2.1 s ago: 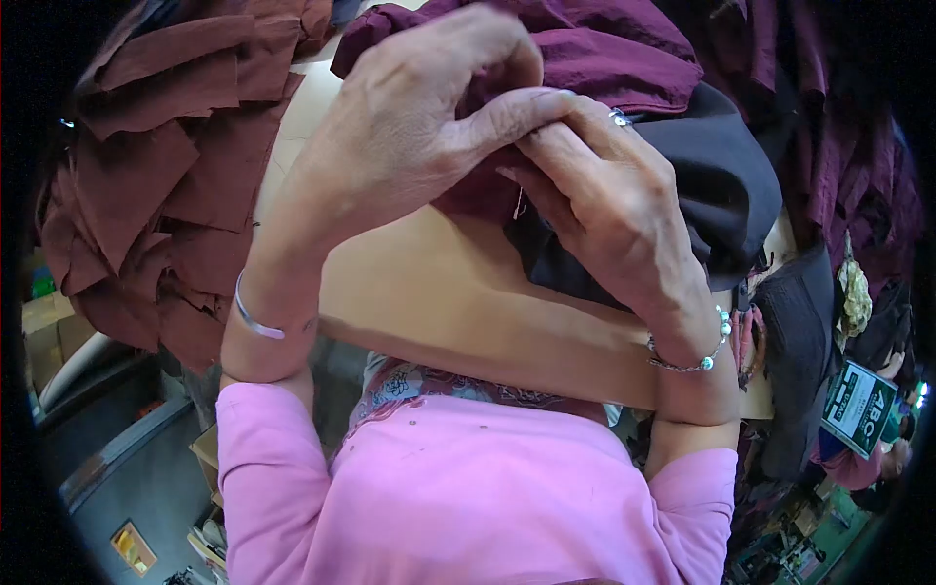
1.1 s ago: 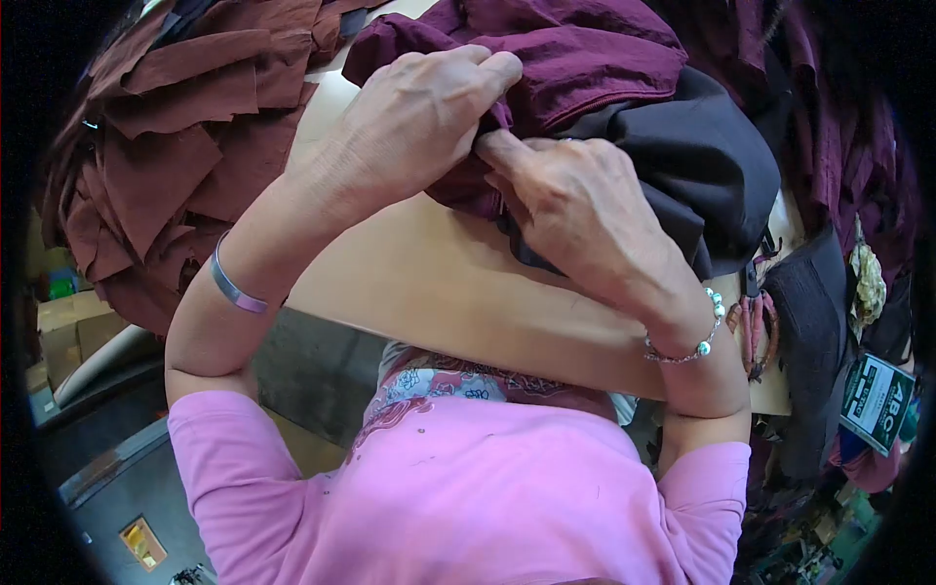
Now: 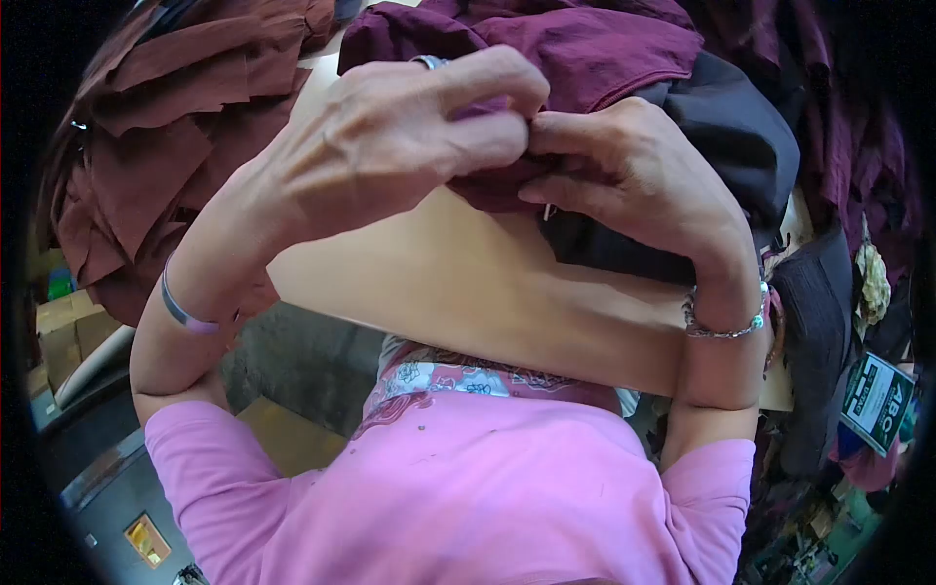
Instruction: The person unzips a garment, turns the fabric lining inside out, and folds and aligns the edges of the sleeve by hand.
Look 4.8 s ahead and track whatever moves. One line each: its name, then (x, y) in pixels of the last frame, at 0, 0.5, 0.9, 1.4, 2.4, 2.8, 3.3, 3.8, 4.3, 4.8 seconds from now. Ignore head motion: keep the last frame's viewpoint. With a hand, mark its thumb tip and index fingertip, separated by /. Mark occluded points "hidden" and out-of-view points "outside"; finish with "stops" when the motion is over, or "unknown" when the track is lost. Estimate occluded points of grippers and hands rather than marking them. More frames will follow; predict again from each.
maroon zippered garment with dark lining: (600, 110) (594, 109) (592, 113) (591, 121) (587, 126) (574, 122) (560, 110) (515, 112) (514, 106) (534, 126)
left hand: (464, 141)/(490, 126) (439, 168)/(463, 139) (479, 177)/(468, 162) (483, 193)/(491, 186) (497, 174)/(469, 163) (468, 191)/(465, 169) (401, 119)/(379, 113) (430, 188)/(473, 142) (463, 193)/(499, 163) (406, 144)/(425, 108)
right hand: (533, 191)/(537, 158) (522, 170)/(536, 136) (520, 162)/(545, 127) (547, 121)/(531, 91) (523, 113)/(517, 86) (510, 118)/(513, 100) (895, 214)/(882, 172) (581, 241)/(561, 210) (660, 64)/(670, 35) (816, 168)/(813, 153)

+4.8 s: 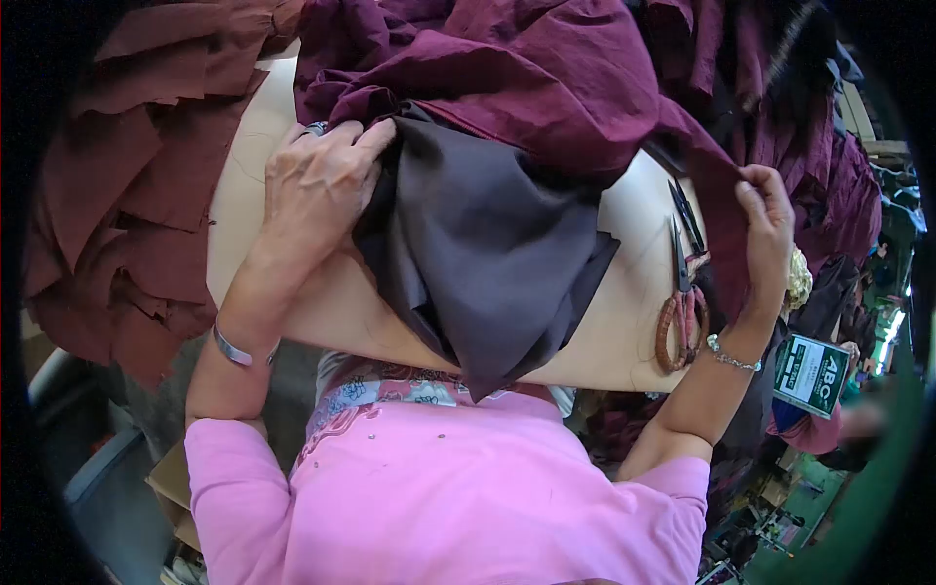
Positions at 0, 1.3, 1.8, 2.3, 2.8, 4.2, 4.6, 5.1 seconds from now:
maroon zippered garment with dark lining: (490, 146) (544, 211) (518, 201) (483, 198) (459, 208) (406, 213) (421, 222) (419, 222)
left hand: (364, 157)/(387, 122) (529, 262)/(545, 172) (409, 95)/(420, 108) (335, 71)/(364, 46) (357, 143)/(295, 53) (333, 210)/(343, 195) (360, 245)/(336, 236) (347, 252)/(313, 279)
right hand: (739, 183)/(738, 171) (691, 146)/(692, 114) (626, 124)/(610, 102) (597, 97)/(600, 115) (489, 109)/(495, 97) (402, 257)/(413, 173) (420, 210)/(418, 190) (421, 202)/(431, 191)

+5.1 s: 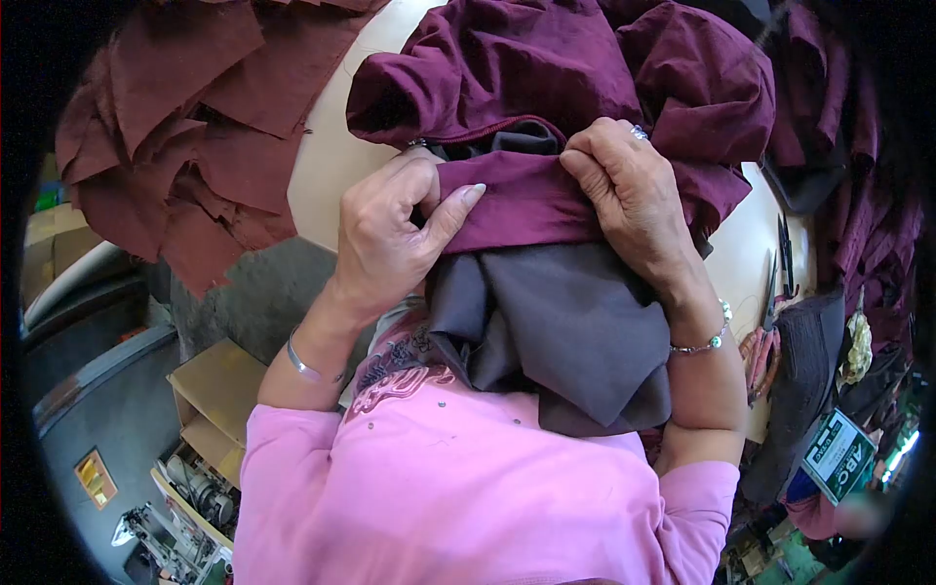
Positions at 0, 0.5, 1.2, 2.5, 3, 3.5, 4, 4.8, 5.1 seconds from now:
left hand: (467, 194)/(422, 213) (477, 188)/(505, 148) (464, 243)/(478, 198) (467, 210)/(470, 179) (465, 209)/(468, 178) (466, 206)/(466, 184) (464, 206)/(463, 186) (472, 212)/(468, 196) (471, 216)/(472, 197)
right hand: (562, 163)/(573, 154) (566, 176)/(565, 162) (557, 233)/(564, 197) (554, 213)/(566, 176) (555, 197)/(564, 185) (552, 208)/(566, 192) (549, 214)/(560, 195) (554, 192)/(562, 166) (559, 201)/(565, 176)

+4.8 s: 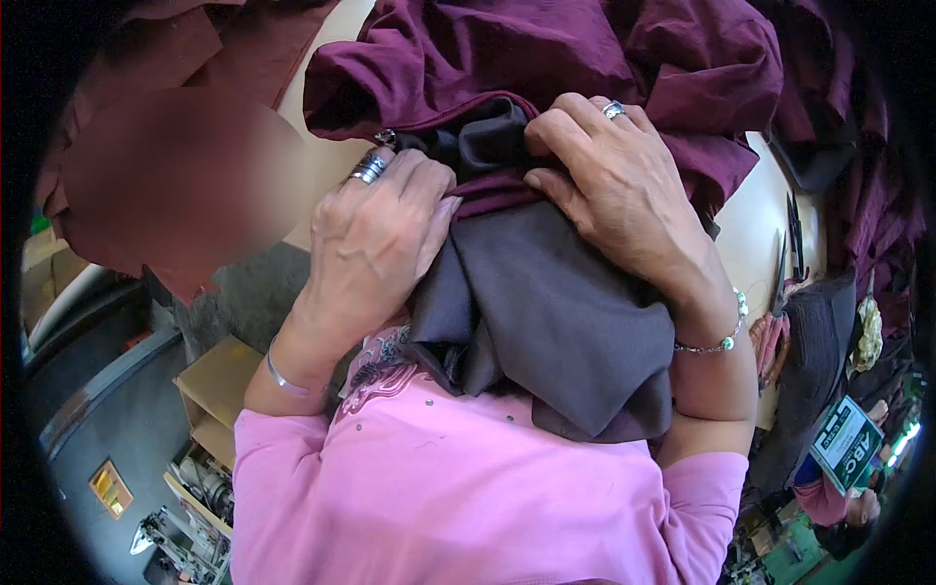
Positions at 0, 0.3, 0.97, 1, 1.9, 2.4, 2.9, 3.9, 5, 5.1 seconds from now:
left hand: (448, 201)/(441, 184) (446, 206)/(444, 186) (450, 217)/(462, 174) (451, 219)/(462, 173) (455, 221)/(475, 192) (462, 214)/(473, 182) (465, 214)/(476, 183) unknown
right hand: (538, 174)/(545, 144) (544, 183)/(549, 156) (541, 186)/(557, 169) (541, 186)/(558, 169) (541, 195)/(544, 165) (537, 193)/(549, 170) (537, 195)/(550, 172) (533, 191)/(549, 167) (568, 193)/(566, 168) (568, 193)/(566, 168)

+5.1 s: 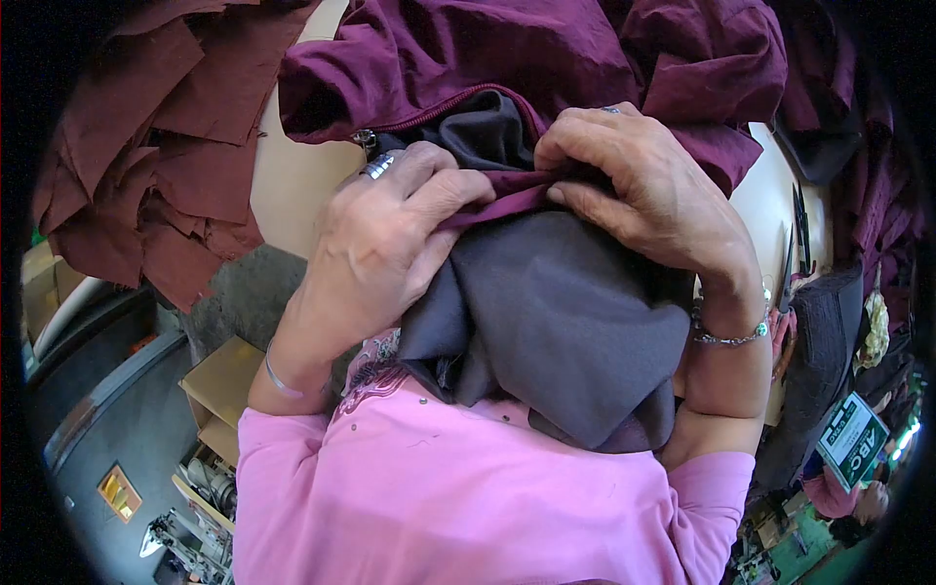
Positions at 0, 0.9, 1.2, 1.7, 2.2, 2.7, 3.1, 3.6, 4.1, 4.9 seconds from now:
maroon zippered garment with dark lining: (529, 175) (528, 174) (531, 174) (532, 173) (539, 175) (540, 175) (538, 174) (547, 142) (545, 99) (597, 113)
left hand: (451, 230)/(472, 194) (467, 211)/(450, 200) (473, 211)/(458, 193) (467, 205)/(455, 191) (465, 205)/(447, 191) (476, 204)/(452, 186) (483, 206)/(464, 190) (306, 100)/(305, 78) (217, 62)/outside (505, 13)/outside
right hand: (560, 189)/(558, 162) (543, 200)/(536, 168) (553, 192)/(550, 163) (592, 193)/(571, 145) (591, 203)/(596, 181) (556, 184)/(574, 147) (547, 190)/(545, 155) (590, 151)/(582, 124) (662, 105)/(629, 4) (695, 102)/(642, 42)

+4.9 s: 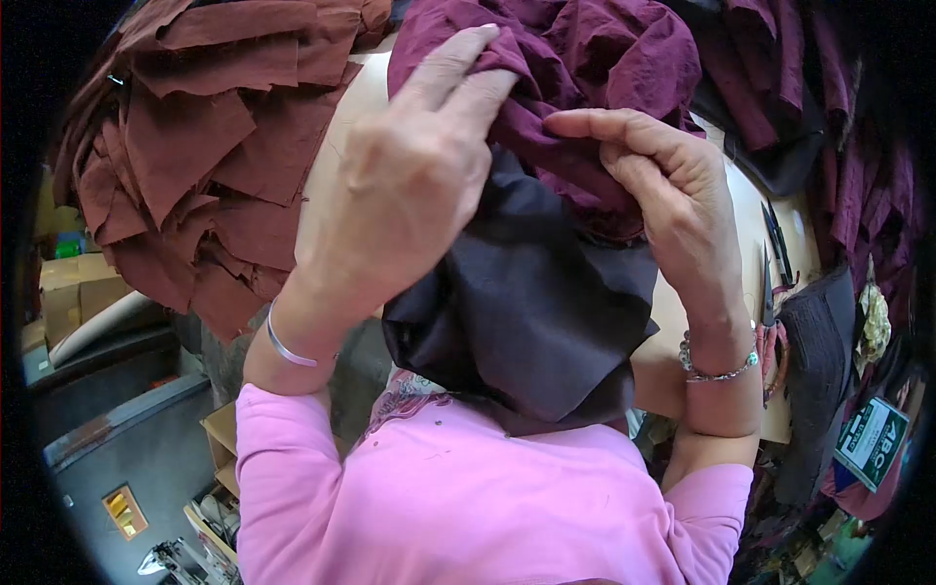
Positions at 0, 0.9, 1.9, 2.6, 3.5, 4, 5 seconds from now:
maroon zippered garment with dark lining: (534, 183) (544, 177) (546, 175) (556, 183) (581, 183) (574, 191) (564, 187)
left hand: (468, 124)/(498, 71) (496, 116)/(560, 70) (516, 131)/(554, 76) (586, 134)/(577, 117) (581, 139)/(564, 122) (602, 145)/(587, 131) (518, 133)/(556, 90)
right hand: (609, 158)/(563, 124) (562, 134)/(562, 120) (540, 129)/(556, 117) (550, 122)/(573, 102) (599, 149)/(585, 80) (562, 124)/(555, 65) (553, 131)/(549, 77)

